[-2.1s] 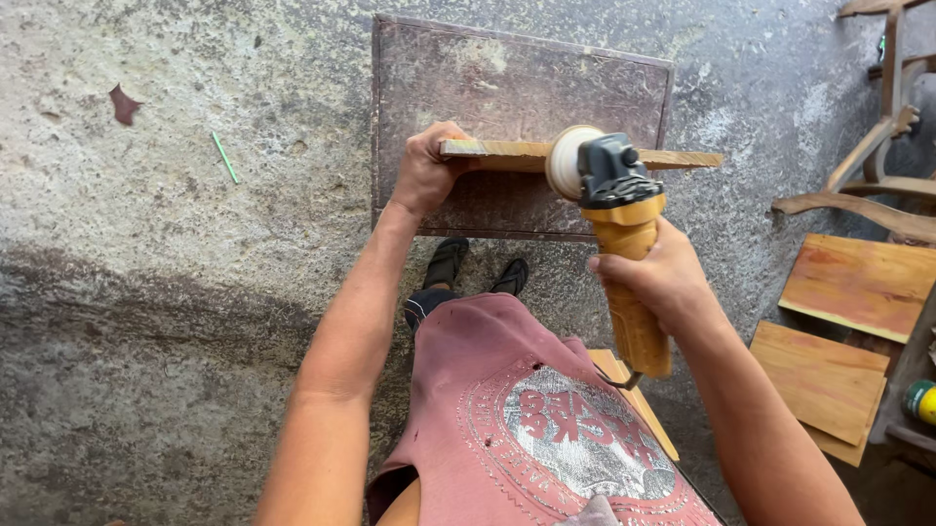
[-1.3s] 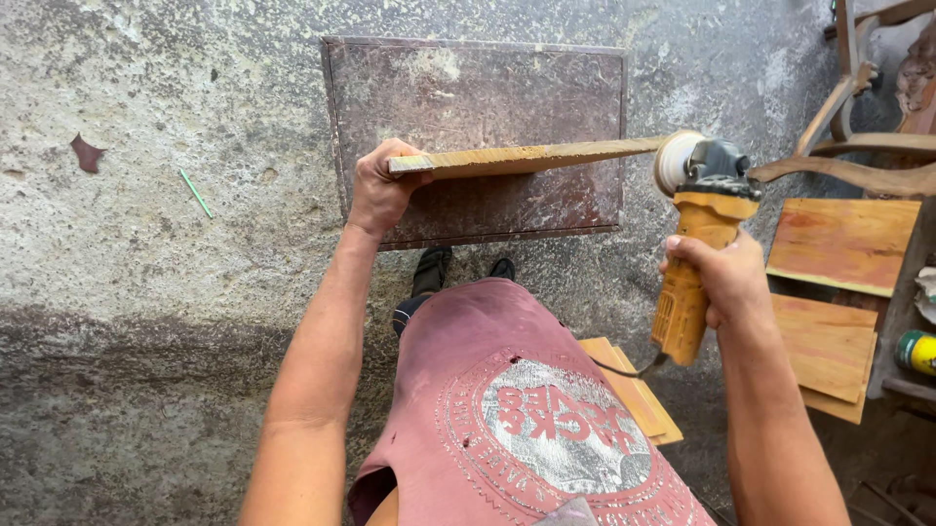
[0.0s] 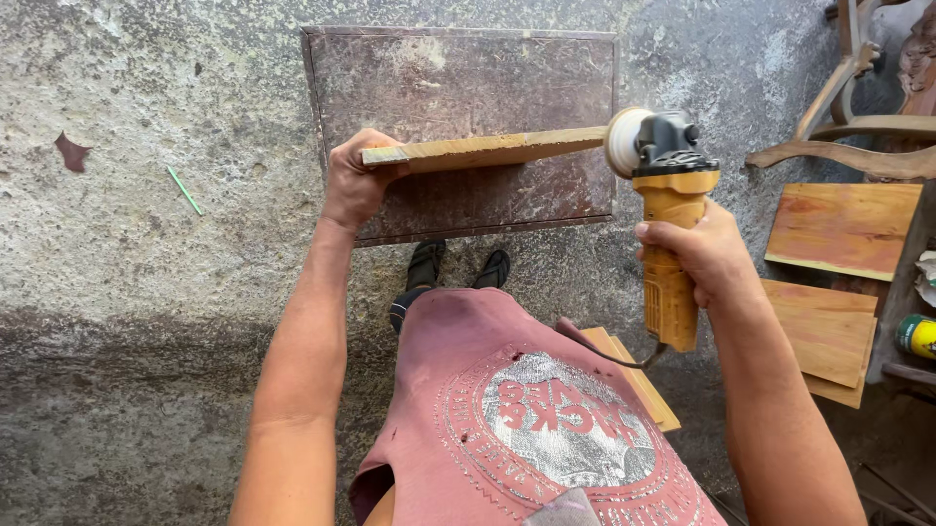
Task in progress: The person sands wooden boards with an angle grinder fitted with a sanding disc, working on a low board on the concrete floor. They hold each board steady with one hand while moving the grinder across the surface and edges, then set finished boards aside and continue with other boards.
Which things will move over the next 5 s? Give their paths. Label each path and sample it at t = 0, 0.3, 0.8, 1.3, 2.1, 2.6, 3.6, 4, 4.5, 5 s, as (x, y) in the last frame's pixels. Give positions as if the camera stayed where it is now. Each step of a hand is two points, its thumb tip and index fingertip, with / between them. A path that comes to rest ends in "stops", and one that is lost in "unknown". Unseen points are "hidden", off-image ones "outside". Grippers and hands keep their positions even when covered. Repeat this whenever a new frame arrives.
yellow angle grinder with sanding disc: (670, 216) (705, 220) (689, 227) (705, 279) (708, 240) (460, 216) (658, 191) (561, 198) (469, 212) (603, 191)
pale wooden board with a whitish edge: (490, 152) (497, 153) (498, 152) (486, 102) (485, 147) (494, 151) (474, 146) (489, 140) (489, 141) (484, 148)
left hand: (413, 159)/(404, 158) (413, 167)/(403, 162) (410, 165)/(401, 154) (420, 114)/(402, 95) (354, 163)/(366, 150) (385, 163)/(384, 150) (382, 164)/(379, 157) (383, 161)/(384, 154) (378, 163)/(381, 155) (383, 175)/(381, 172)
right hand: (643, 229)/(655, 209) (675, 225)/(689, 211) (659, 236)/(676, 215) (676, 288)/(696, 269) (669, 263)/(694, 229) (443, 253)/(454, 201) (633, 196)/(643, 185) (537, 226)/(549, 194) (450, 245)/(465, 201) (581, 206)/(590, 184)

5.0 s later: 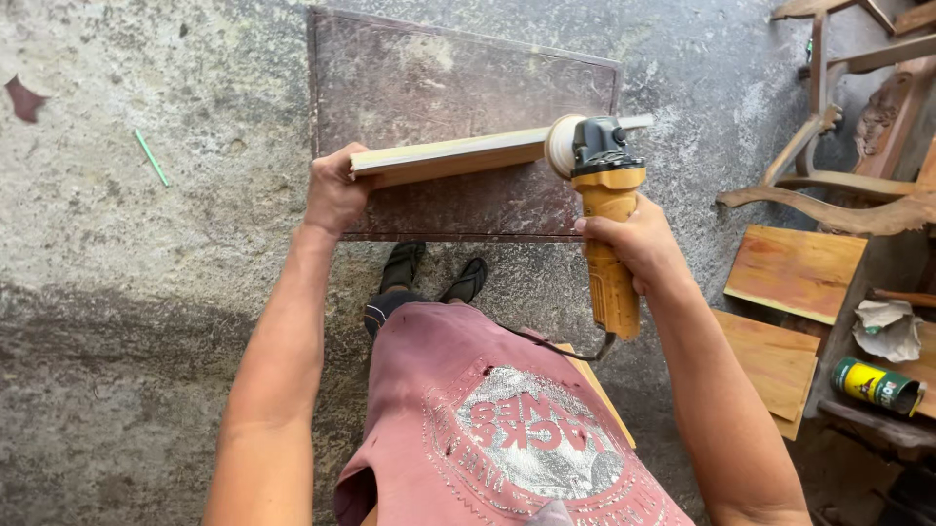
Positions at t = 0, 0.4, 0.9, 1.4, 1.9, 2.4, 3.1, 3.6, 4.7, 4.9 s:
yellow angle grinder with sanding disc: (607, 212) (672, 214) (573, 222) (643, 202) (723, 212) (653, 220) (723, 263) (764, 298) (518, 228) (560, 235)
pale wooden board with a whitish edge: (490, 155) (494, 146) (501, 162) (497, 163) (506, 164) (524, 170) (495, 144) (520, 155) (554, 158) (555, 156)
left hand: (383, 169)/(382, 166) (385, 177)/(380, 166) (428, 175)/(429, 183) (430, 187)/(430, 187) (415, 190)/(419, 190) (406, 213)/(416, 188) (400, 194)/(390, 178) (616, 141)/(613, 141) (446, 156)/(450, 147) (439, 150)/(450, 146)
right hand: (584, 224)/(594, 203) (644, 219)/(656, 207) (552, 246)/(565, 209) (620, 219)/(630, 195) (699, 211)/(708, 202) (631, 237)/(642, 214) (697, 266)/(705, 255) (729, 304)/(752, 287) (495, 262)/(515, 212) (533, 262)/(547, 217)

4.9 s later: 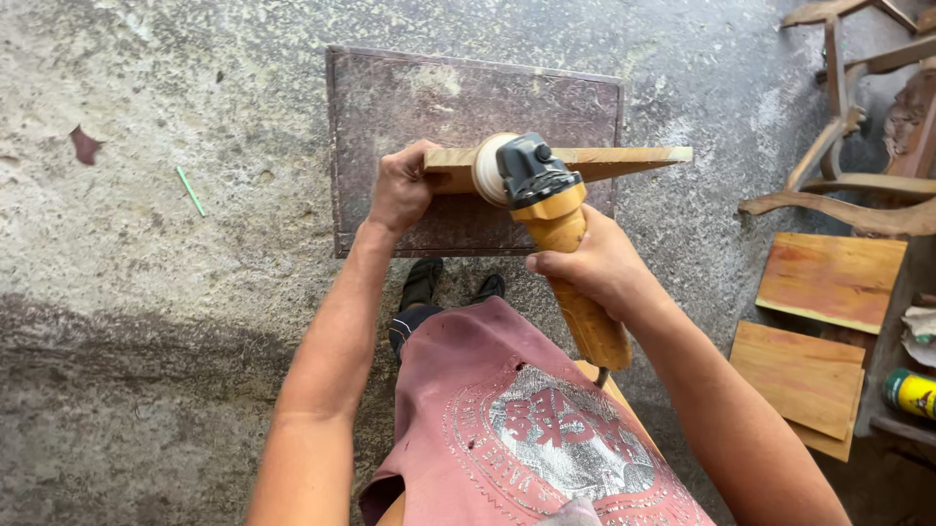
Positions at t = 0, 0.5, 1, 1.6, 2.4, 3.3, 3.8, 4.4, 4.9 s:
yellow angle grinder with sanding disc: (556, 237) (665, 234) (756, 313) (718, 340) (541, 304) (552, 339) (466, 297) (544, 300) (552, 297)
pale wooden board with a whitish edge: (553, 165) (538, 166) (581, 163) (552, 139) (555, 180) (535, 193) (548, 188) stops
left hand: (442, 165)/(453, 161) (447, 175)/(447, 163) (498, 192)/(487, 182) (500, 149)/(489, 146) (456, 180)/(439, 152) (486, 260)/(491, 205) unknown
right hand: (530, 263)/(544, 221) (641, 248)/(654, 228) (723, 313)/(741, 301) (687, 339)/(708, 322) (523, 305)/(540, 293) (530, 340)/(546, 333) (452, 305)/(473, 294) (522, 300)/(541, 292) (536, 298)/(553, 289)

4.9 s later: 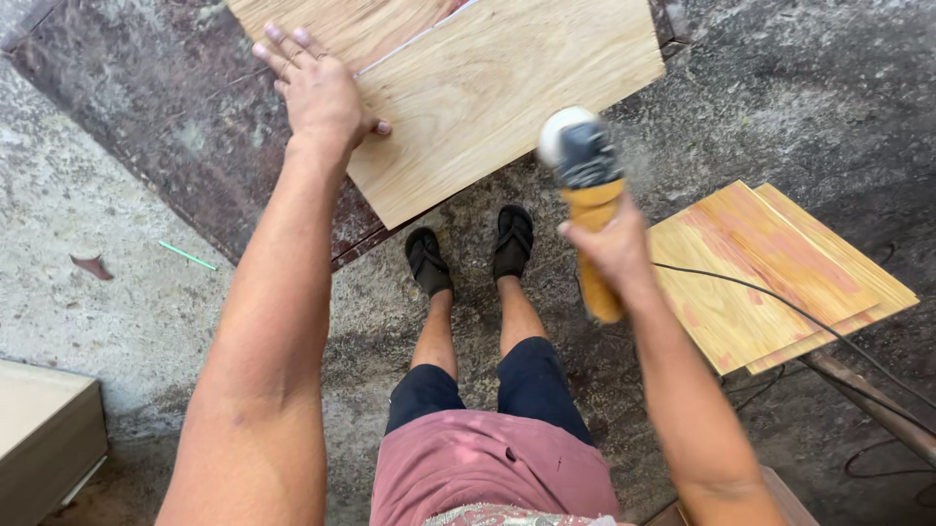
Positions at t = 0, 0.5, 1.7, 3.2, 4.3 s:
yellow angle grinder with sanding disc: (591, 207) (575, 184) (603, 84) (708, 175) (583, 218)
left hand: (395, 132)/(307, 36) (389, 133)/(285, 26) (390, 136)/(282, 28) (390, 133)/(285, 22) (386, 133)/(277, 22)
right hand: (562, 226)/(589, 189) (556, 199)/(587, 169) (574, 95)/(603, 77) (669, 185)/(695, 165) (580, 225)/(572, 206)

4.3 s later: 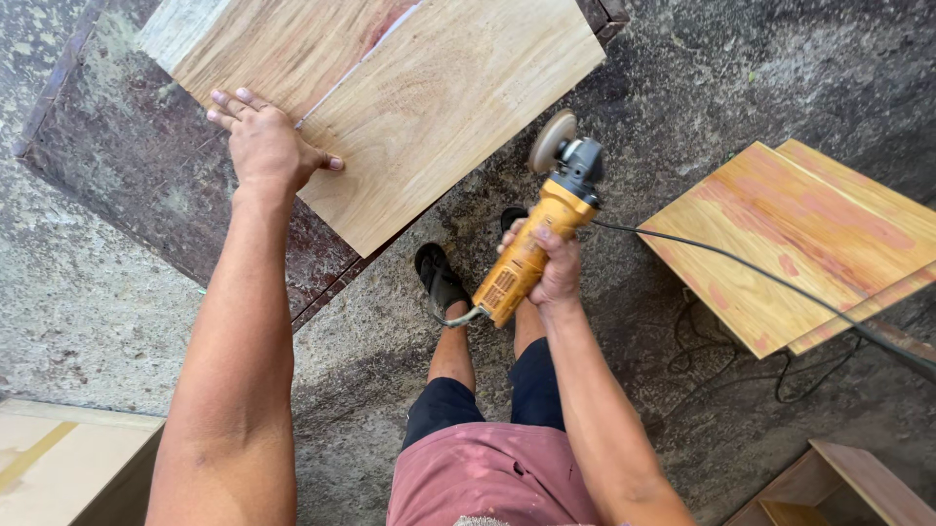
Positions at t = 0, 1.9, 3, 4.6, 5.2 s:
yellow angle grinder with sanding disc: (547, 219) (510, 201) (429, 225) (433, 235) (548, 147)
right hand: (541, 228)/(537, 208) (491, 233)/(504, 191) (434, 256)/(431, 205) (433, 268)/(449, 224) (520, 179)/(533, 135)

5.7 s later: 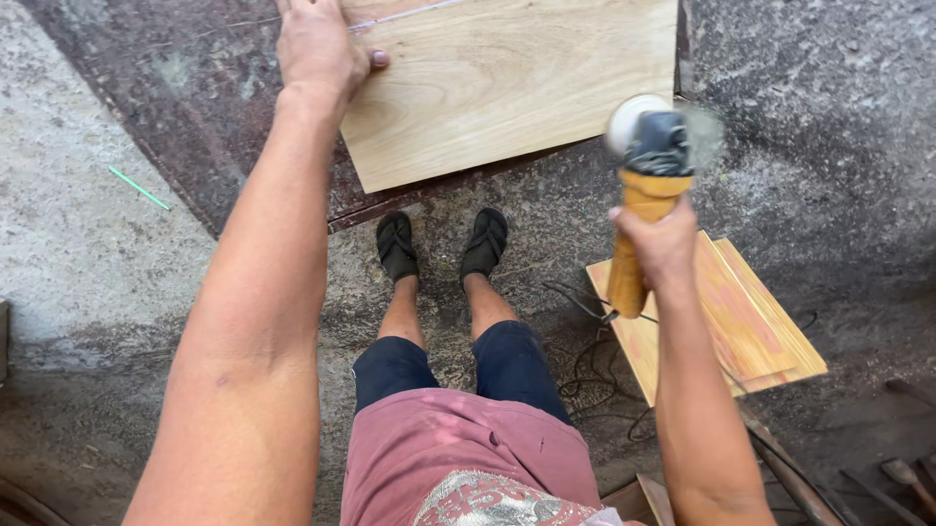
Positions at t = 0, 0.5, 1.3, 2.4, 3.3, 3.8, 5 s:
yellow angle grinder with sanding disc: (649, 197) (545, 188) (560, 164) (613, 121) (442, 104) (614, 95) (609, 41)
left hand: (397, 60)/outside (394, 63)/outside (362, 58)/outside (379, 168)/(354, 135) stops
right hand: (615, 211)/(647, 180) (520, 212)/(551, 176) (529, 188)/(564, 149) (580, 143)/(608, 104) (425, 144)/(447, 97) (584, 123)/(611, 86) (576, 70)/(602, 33)

